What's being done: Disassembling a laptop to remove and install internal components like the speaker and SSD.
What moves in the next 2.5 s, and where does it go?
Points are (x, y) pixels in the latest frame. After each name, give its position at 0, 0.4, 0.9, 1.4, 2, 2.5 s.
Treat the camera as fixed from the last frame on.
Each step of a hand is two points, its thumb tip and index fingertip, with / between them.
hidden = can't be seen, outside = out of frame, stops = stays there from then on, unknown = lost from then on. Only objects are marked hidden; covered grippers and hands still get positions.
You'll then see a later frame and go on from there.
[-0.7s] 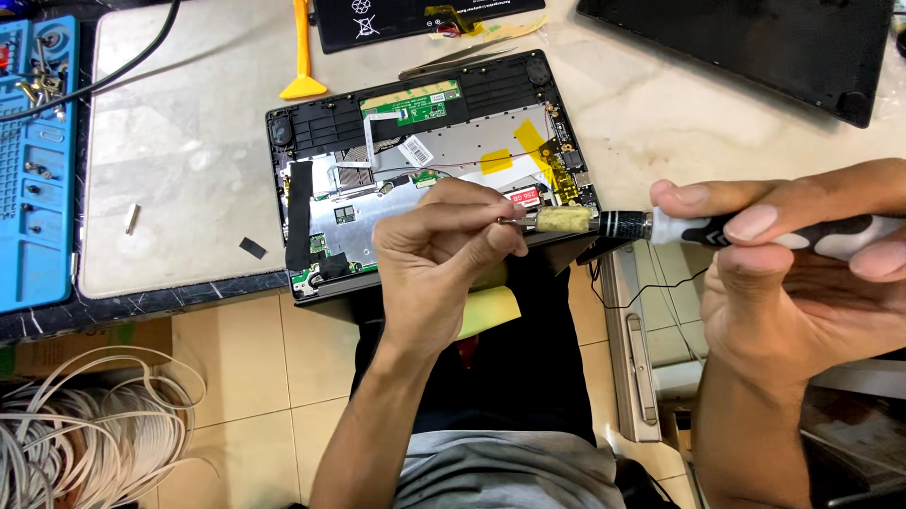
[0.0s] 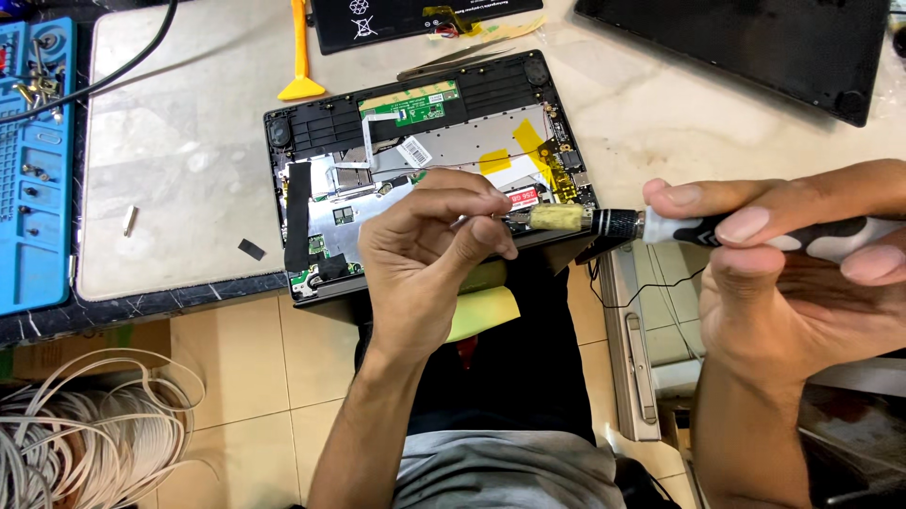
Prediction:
black and white screwdriver: (708, 230) (711, 231) (722, 137) (662, 105) (644, 111) (629, 111)
left hand: (491, 225)/(497, 209) (496, 226)/(501, 211) (536, 213)/(535, 186) (528, 204)/(530, 185) (529, 202)/(532, 186) (532, 199)/(538, 187)
right hand: (749, 245)/(861, 246) (756, 248)/(859, 246) (683, 145)/(784, 98) (608, 133)/(679, 57) (594, 145)/(656, 69) (578, 145)/(620, 88)

